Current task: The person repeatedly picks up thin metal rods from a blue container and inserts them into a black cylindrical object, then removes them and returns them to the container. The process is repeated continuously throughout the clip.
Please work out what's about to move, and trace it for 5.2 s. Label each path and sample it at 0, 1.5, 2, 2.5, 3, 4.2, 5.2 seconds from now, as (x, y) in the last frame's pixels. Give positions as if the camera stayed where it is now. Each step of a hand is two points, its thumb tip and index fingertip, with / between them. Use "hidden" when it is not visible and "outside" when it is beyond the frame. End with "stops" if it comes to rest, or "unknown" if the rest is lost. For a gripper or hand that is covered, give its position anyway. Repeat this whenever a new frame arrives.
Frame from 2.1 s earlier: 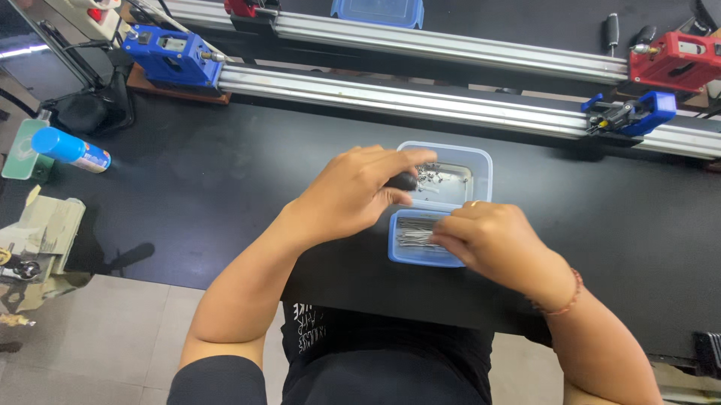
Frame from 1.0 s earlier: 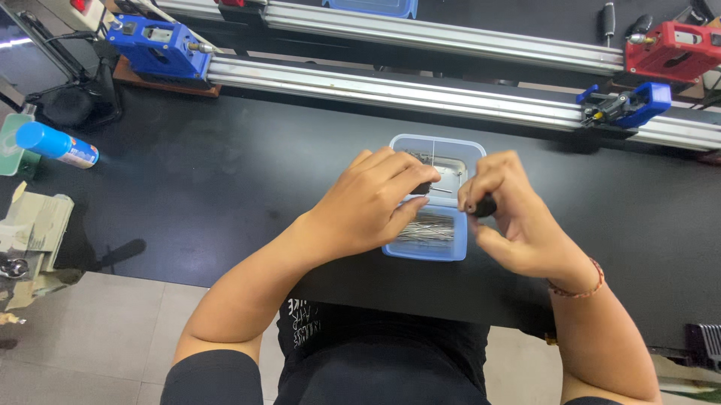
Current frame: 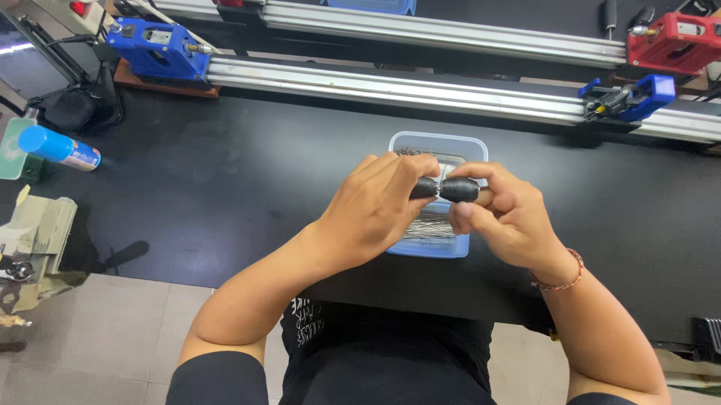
black winding handle with metal pin: (421, 188) (427, 194) (426, 193) (414, 182) (404, 171) (420, 208) (424, 188)
black oval handle with metal socket: (460, 189) (458, 197) (459, 198) (479, 196) hidden hidden (451, 191)
thin metal rod: (440, 182) (437, 194) (437, 197) hidden hidden hidden hidden
thin metal rod: hidden hidden hidden hidden hidden (454, 197) (434, 166)
left hand: (428, 196)/(439, 170) (428, 195)/(447, 177) (429, 191)/(452, 180) (380, 164)/(408, 129) (409, 187)/(429, 145) (438, 234)/(444, 213) (424, 190)/(436, 173)
right hand: (462, 208)/(452, 171) (454, 214)/(462, 175) (445, 214)/(461, 181) (464, 194)/(474, 188) (446, 228)/(452, 236) (469, 187)/(453, 196) (452, 207)/(456, 182)

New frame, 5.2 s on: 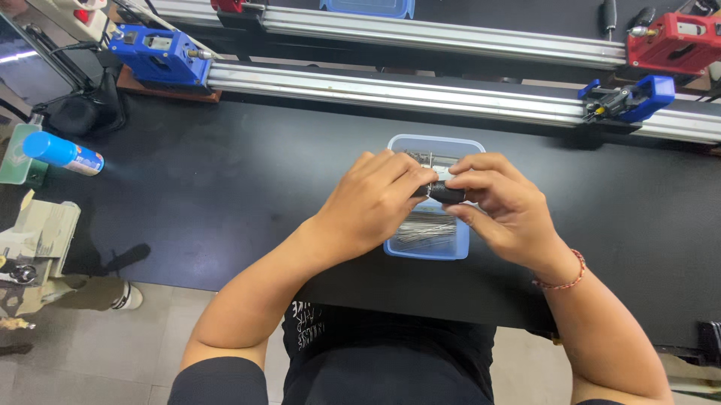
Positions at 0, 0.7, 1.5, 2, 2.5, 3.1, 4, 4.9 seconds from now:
black winding handle with metal pin: (420, 190) (423, 192) (426, 194) (425, 197) (409, 186) (407, 196) (405, 214) (415, 186)
black oval handle with metal socket: (447, 192) (461, 195) (456, 195) (455, 198) (454, 198) hidden hidden (457, 187)
thin metal rod: (430, 168) (439, 216) (434, 199) (433, 200) hidden hidden hidden hidden
thin metal rod: hidden hidden hidden hidden hidden hidden (441, 208) (422, 161)
left hand: (420, 191)/(432, 175) (432, 191)/(450, 177) (428, 196)/(440, 179) (426, 198)/(442, 181) (425, 195)/(441, 185) (385, 165)/(417, 132) (428, 241)/(436, 217) (414, 188)/(428, 171)
right hand: (449, 208)/(453, 184) (482, 166)/(470, 238) (454, 209)/(463, 178) (449, 210)/(458, 180) (442, 214)/(453, 184) (441, 200)/(445, 195) (458, 201)/(443, 211) (461, 199)/(461, 174)

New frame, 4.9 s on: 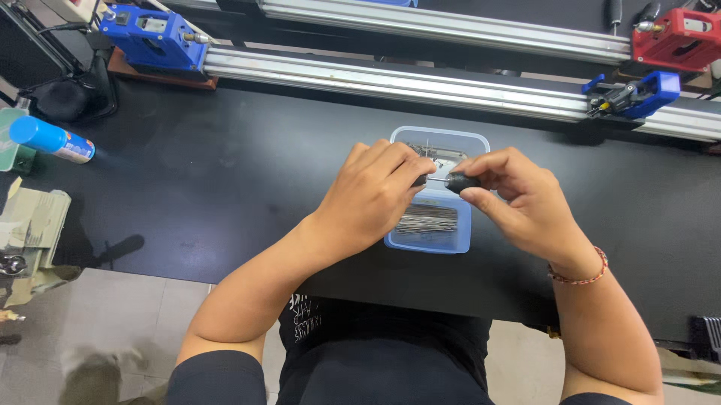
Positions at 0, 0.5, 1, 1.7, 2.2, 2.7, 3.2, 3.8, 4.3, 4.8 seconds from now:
black winding handle with metal pin: (419, 180) (421, 183) (410, 180) (409, 180) (407, 178) (412, 181) hidden hidden (399, 173) (415, 216)
black oval handle with metal socket: (462, 182) (449, 181) (453, 185) (457, 192) (455, 192) (455, 191) (493, 179) hidden hidden hidden
thin metal rod: (427, 155) (433, 182) (434, 197) (436, 194) hidden hidden hidden hidden hidden hidden
left hand: (418, 182)/(432, 166) (422, 186)/(436, 167) (426, 186)/(445, 170) (428, 190)/(441, 178) (425, 190)/(444, 174) (392, 189)/(440, 177) (405, 167)/(429, 121) (379, 172)/(391, 152) (400, 185)/(427, 144) (436, 252)/(443, 224)
right hand: (466, 195)/(467, 169) (465, 191)/(444, 188) (473, 167)/(453, 233) (455, 210)/(463, 174) (450, 213)/(460, 171) (470, 181)/(457, 174) (473, 183)/(486, 175) (465, 172)/(478, 157) (423, 223)/(429, 227) (464, 209)/(446, 213)

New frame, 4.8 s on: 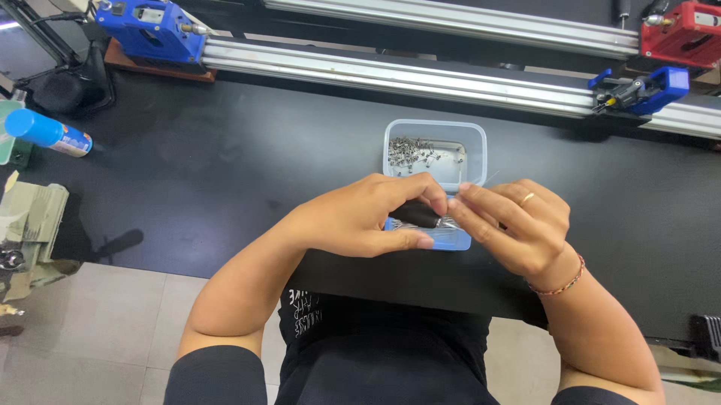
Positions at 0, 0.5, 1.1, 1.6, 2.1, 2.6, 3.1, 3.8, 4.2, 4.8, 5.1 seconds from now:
black winding handle with metal pin: (415, 213) (421, 207) (418, 181) (420, 185) (418, 188) (407, 180) (411, 182) (424, 192) (410, 181) (400, 160) (396, 150)
black oval handle with metal socket: hidden hidden (469, 182) (451, 188) (454, 191) (451, 188) (456, 194) (457, 195) (453, 194) (482, 186) hidden
thin metal rod: (464, 189) (459, 188) (427, 156) (431, 181) (432, 218) (429, 197) (434, 200) (435, 192) hidden hidden hidden
left hand: (436, 250)/(443, 221) (435, 225)/(442, 209) (418, 184)/(432, 168) (423, 181)/(436, 167) (421, 195)/(438, 173) (420, 187)/(442, 170) (397, 183)/(443, 177) (399, 186)/(432, 183) (397, 186)/(442, 179) (372, 146)/(415, 122) (396, 152)/(413, 114)
right hand: (464, 206)/(446, 210) (463, 197)/(444, 202) (475, 197)/(472, 171) (458, 196)/(461, 180) (460, 209)/(444, 195) (482, 173)/(457, 214) (475, 168)/(485, 243) (451, 213)/(465, 183) (473, 181)/(451, 182) (473, 193)/(480, 184) (446, 223)/(444, 228)

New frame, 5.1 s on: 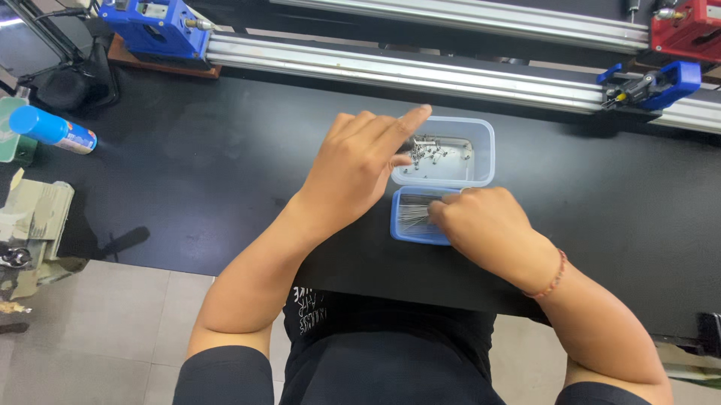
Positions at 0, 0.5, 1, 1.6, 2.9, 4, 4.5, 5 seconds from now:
black winding handle with metal pin: (404, 146) (405, 159) (425, 205) (424, 177) (416, 177) (419, 177) (418, 178) (411, 162)
black oval handle with metal socket: hidden hidden hidden (488, 193) (463, 185) (465, 188) (465, 191) (483, 182)
thin metal rod: hidden hidden (459, 197) (433, 153) (444, 204) (442, 194) (444, 195) hidden
left hand: (404, 148)/(423, 109) (407, 172)/(430, 130) (444, 231)/(451, 206) (425, 184)/(436, 167) (434, 185)/(458, 166) (398, 181)/(453, 172) (414, 181)/(455, 173) (423, 188)/(446, 119)
right hand: (453, 219)/(450, 225) (447, 216)/(461, 218) (477, 197)/(457, 203) (478, 204)/(480, 188) (485, 159)/(469, 232) (489, 166)/(474, 236) (484, 167)/(461, 232) (458, 191)/(469, 177)

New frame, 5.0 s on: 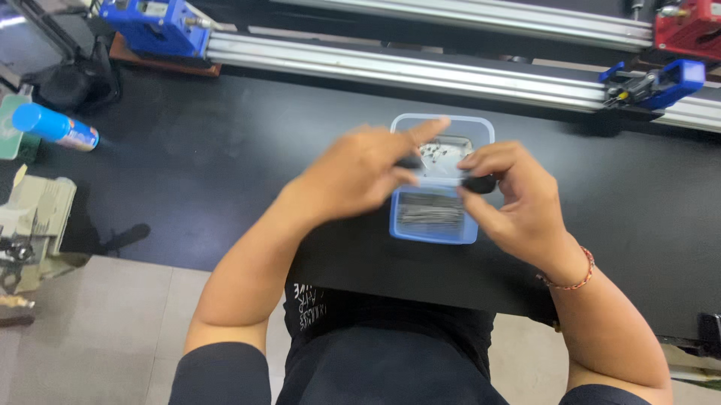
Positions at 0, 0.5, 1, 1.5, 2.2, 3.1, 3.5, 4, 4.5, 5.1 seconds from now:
black winding handle with metal pin: (407, 162) (400, 151) (412, 208) (419, 200) (417, 172) (412, 174) (432, 184) (432, 189) (428, 185) (427, 180)
black oval handle with metal socket: (479, 182) hidden hidden hidden (461, 175) (460, 182) (463, 187) stops
thin metal rod: hidden hidden (447, 202) (448, 194) (427, 148) (437, 206) (442, 200) (444, 195) (442, 191) hidden
left hand: (419, 188)/(441, 119) (409, 167)/(426, 119) (434, 219)/(442, 200) (436, 217)/(446, 200) (419, 174)/(431, 159) (426, 180)/(450, 163) (429, 176)/(455, 143) (429, 176)/(455, 140) (433, 178)/(450, 140) (423, 163)/(449, 134)
right hand: (454, 191)/(465, 177) (441, 211)/(442, 218) (461, 203)/(449, 214) (454, 195)/(448, 201) (466, 182)/(469, 167) (481, 151)/(473, 228) (477, 158)/(459, 220) (471, 172)/(480, 234) (469, 178)/(458, 217) (449, 204)/(464, 175)

